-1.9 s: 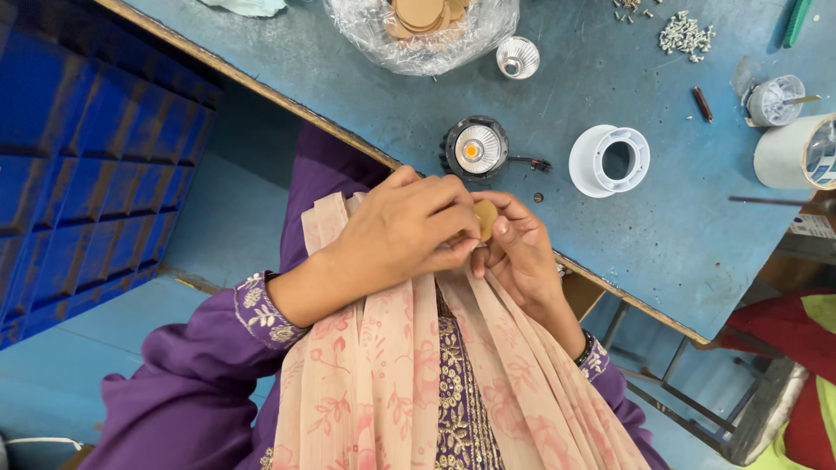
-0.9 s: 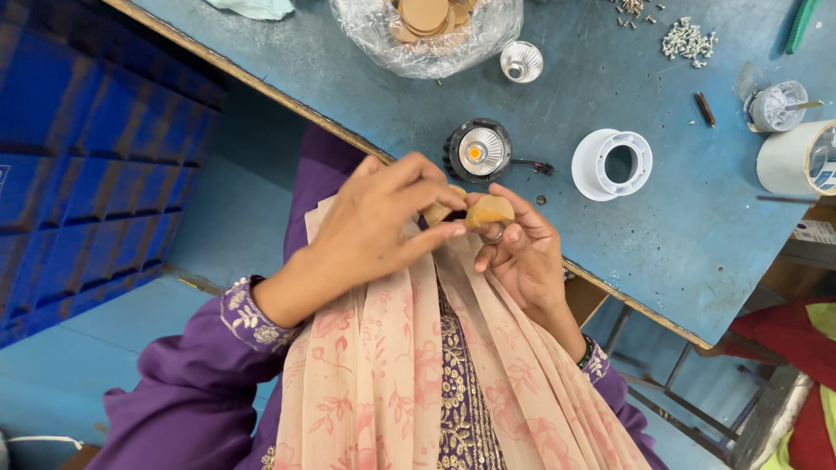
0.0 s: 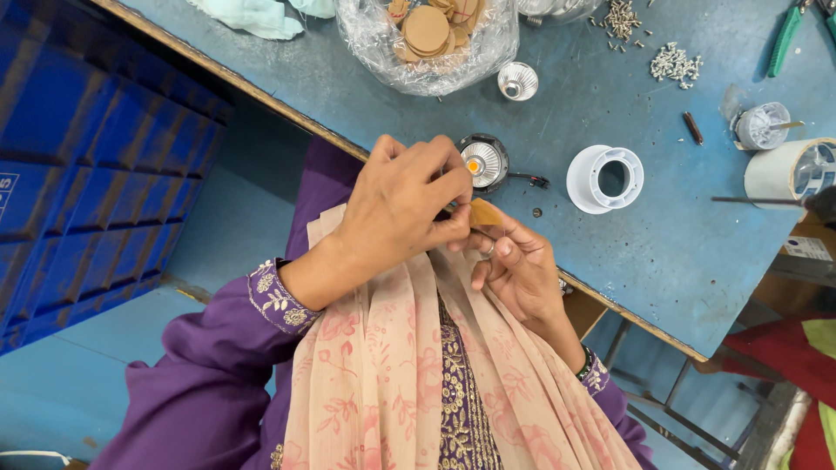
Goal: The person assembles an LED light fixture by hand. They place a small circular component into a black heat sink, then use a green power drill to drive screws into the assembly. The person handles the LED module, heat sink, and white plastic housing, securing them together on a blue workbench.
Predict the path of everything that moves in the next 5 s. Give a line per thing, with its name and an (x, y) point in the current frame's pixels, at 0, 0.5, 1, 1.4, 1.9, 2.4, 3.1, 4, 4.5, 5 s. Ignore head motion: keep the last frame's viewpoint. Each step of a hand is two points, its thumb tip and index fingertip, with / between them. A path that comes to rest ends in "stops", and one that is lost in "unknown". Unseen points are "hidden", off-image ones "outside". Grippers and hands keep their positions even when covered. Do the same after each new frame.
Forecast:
black LED heat sink module: (483, 163) (483, 163) (483, 163) (483, 163) (483, 163) (483, 163) (472, 166) (592, 209) (641, 189) (618, 192)
white plastic housing: (605, 179) (605, 179) (605, 179) (605, 179) (605, 179) (605, 179) (605, 179) (605, 179) (584, 178) (572, 194)
clear round lens: (483, 242) (490, 247) (560, 229) (620, 178) (613, 177) (614, 177) (614, 177) (614, 177) hidden hidden
left hand: (466, 212)/(456, 199) (473, 203)/(462, 189) (392, 16)/(381, 9) (396, 37)/(415, 21) (395, 54)/(404, 38) (400, 52)/(410, 41) (469, 203)/(477, 114) (581, 249)/(583, 163) (571, 238)/(601, 132) (577, 225)/(602, 132)
right hand: (502, 241)/(473, 207) (513, 247)/(479, 219) (551, 243)/(562, 193) (595, 196)/(634, 161) (583, 196)/(614, 160) (627, 199)/(640, 174) (602, 210)/(621, 195) (594, 250)/(606, 187) (613, 212)/(689, 160) (601, 217)/(638, 162)

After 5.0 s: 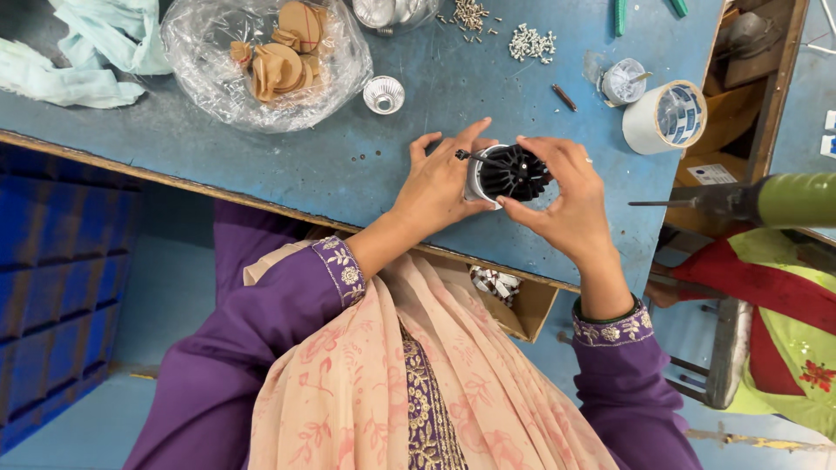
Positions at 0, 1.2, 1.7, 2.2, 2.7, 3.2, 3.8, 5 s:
black LED heat sink module: (512, 174) (481, 179) (452, 186) (437, 190) (436, 192) (434, 193) (436, 195) (467, 185)
white plastic housing: (478, 183) (452, 189) (442, 196) (459, 201) (459, 203) (454, 204) (453, 206) (440, 195)
green power drill: (784, 201) (784, 201) (784, 201) (784, 201) (784, 201) (784, 201) (784, 201) outside
left hand: (493, 210)/(484, 120) (463, 218)/(461, 137) (443, 243)/(450, 133) (440, 230)/(452, 164) (435, 233)/(450, 169) (436, 236)/(442, 170) (435, 239)/(447, 170) (444, 21)/(446, 12)
right hand: (506, 199)/(520, 142) (490, 232)/(542, 152) (431, 230)/(491, 165) (427, 231)/(482, 169) (427, 233)/(484, 170) (425, 235)/(484, 173) (426, 234)/(484, 173) (779, 207)/(757, 180)

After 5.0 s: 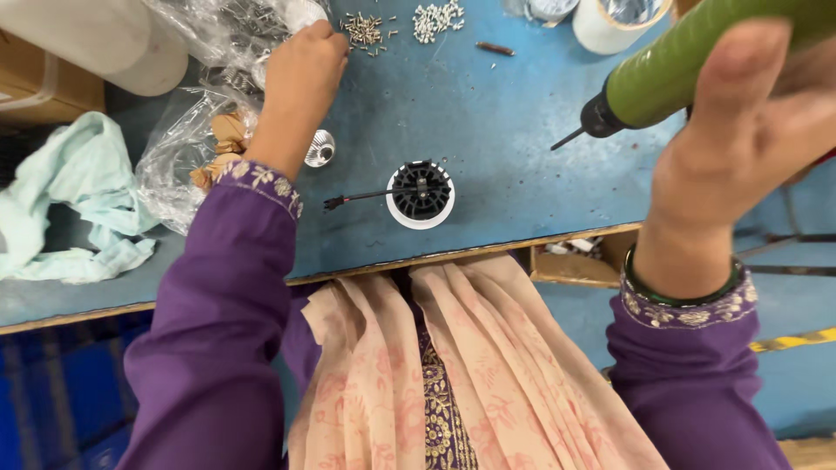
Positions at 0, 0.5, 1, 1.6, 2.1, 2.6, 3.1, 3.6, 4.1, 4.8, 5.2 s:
black LED heat sink module: (421, 189) (421, 189) (421, 189) (421, 189) (421, 189) (421, 189) (421, 189) (421, 189) (421, 189) (447, 176) (449, 178)
green power drill: (673, 72) (671, 71) (579, 85) (526, 111) (538, 107) outside (508, 11) (517, 52) (500, 70) (492, 79) (462, 97)
small metal screw: hidden hidden (308, 153) (363, 209) (366, 213) (350, 133) (413, 161) (430, 171) hidden hidden hidden
right hand: (727, 59)/(710, 31) outside (823, 12)/(722, 24) (816, 23)/(707, 45) outside/(725, 33) outside outside outside outside outside (689, 29)/(544, 10)

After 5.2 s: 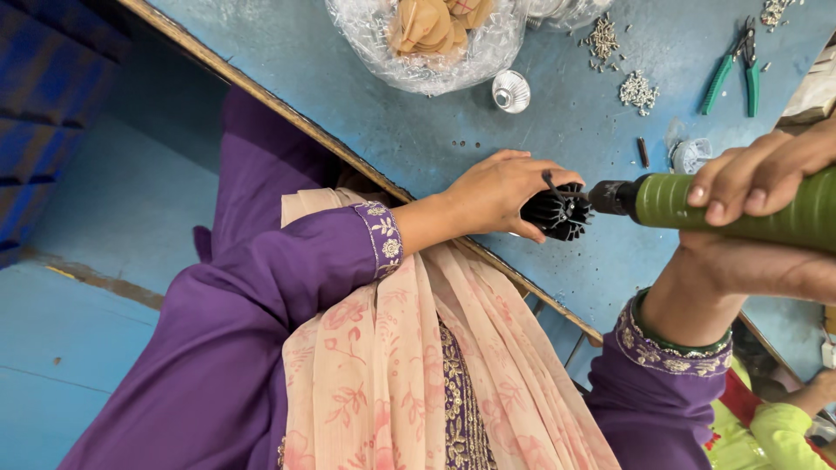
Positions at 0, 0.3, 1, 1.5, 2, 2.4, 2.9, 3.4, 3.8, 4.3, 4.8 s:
white plastic housing: hidden hidden (512, 215) (487, 207) stops
green power drill: (705, 204) (708, 203) (789, 265) (737, 327) (748, 330) (792, 310) (805, 286) (797, 292) (782, 292) (775, 315) (789, 325)
small metal screw: hidden hidden hidden hidden hidden (582, 107) (588, 190) (590, 197) (583, 204) (545, 215) hidden
left hand: (538, 243)/(580, 182) (538, 243)/(579, 179) (525, 243)/(576, 175) (571, 37)/(583, 27) (564, 26)/(573, 18) (581, 101)/(582, 93) (587, 184)/(609, 160) (588, 192)/(616, 175) (580, 197)/(624, 177) (556, 191)/(583, 193) (557, 199)/(566, 196)
right hand: outside/(772, 199) outside/(776, 188) outside/(829, 290) (789, 394)/(757, 318) (782, 387)/(752, 305) (832, 385)/(769, 278) outside/(818, 299) outside/(826, 305) outside/(809, 305) outside/(805, 292) (811, 414)/(752, 265)

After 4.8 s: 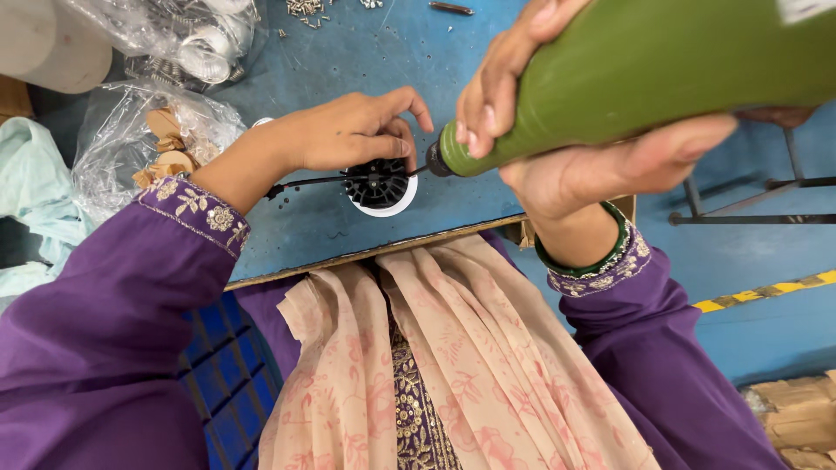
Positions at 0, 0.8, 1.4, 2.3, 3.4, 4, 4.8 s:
black LED heat sink module: (376, 181) (376, 181) (376, 181) (377, 188) hidden hidden (367, 148)
white plastic housing: (392, 202) (392, 202) (392, 202) (399, 195) hidden hidden (401, 151)
green power drill: (627, 72) (631, 66) (601, 62) (428, 57) (243, 57) (268, 73) outside
left hand: (405, 147)/(423, 127) (405, 144)/(417, 133) (403, 144)/(415, 131) (400, 207)/(367, 142) (390, 182)/(376, 146) (397, 191)/(382, 132) (410, 170)/(348, 99)
right hand: (752, 158)/(538, 47) (648, 166)/(481, 31) (636, 156)/(470, 30) (472, 162)/(374, 57) (362, 197)/(286, 32) (361, 204)/(301, 43) (743, 21)/outside

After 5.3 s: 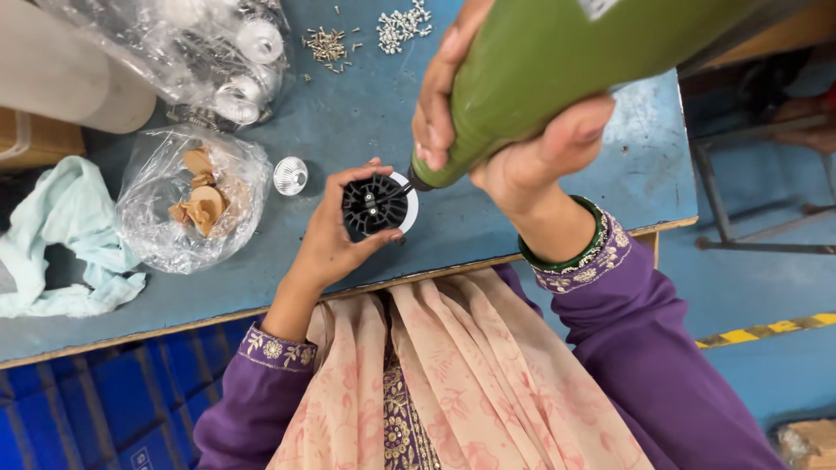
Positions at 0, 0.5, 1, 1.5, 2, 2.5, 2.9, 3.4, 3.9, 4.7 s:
black LED heat sink module: (374, 206) (368, 209) (364, 213) (364, 222) (366, 234) (385, 257) (380, 211) (375, 213) (384, 204) (397, 218)
white plastic housing: (405, 206) (403, 214) (400, 218) (398, 210) (394, 200) (403, 219) (399, 248) (407, 252) (408, 243) hidden
green power drill: (549, 65) (523, 74) (354, 49) (139, 143) (565, 89) (657, 139) (688, 203) (719, 163) (713, 150) (686, 164)
left hand: (402, 234)/(373, 172) (397, 235)/(365, 172) (391, 236)/(356, 178) (381, 236)/(376, 199) (399, 259)/(365, 207) (410, 286)/(387, 232) (389, 248)/(384, 165) (369, 236)/(376, 164) (396, 222)/(383, 166) (431, 254)/(385, 159)
right hand: (622, 141)/(464, 55) (571, 156)/(409, 78) (409, 154)/(336, 53) (252, 230)/(216, 111) (796, 57)/(564, 46) outside/(654, 67) outside/(738, 126) outside/(769, 90) outside/(763, 79) outside/(721, 97)

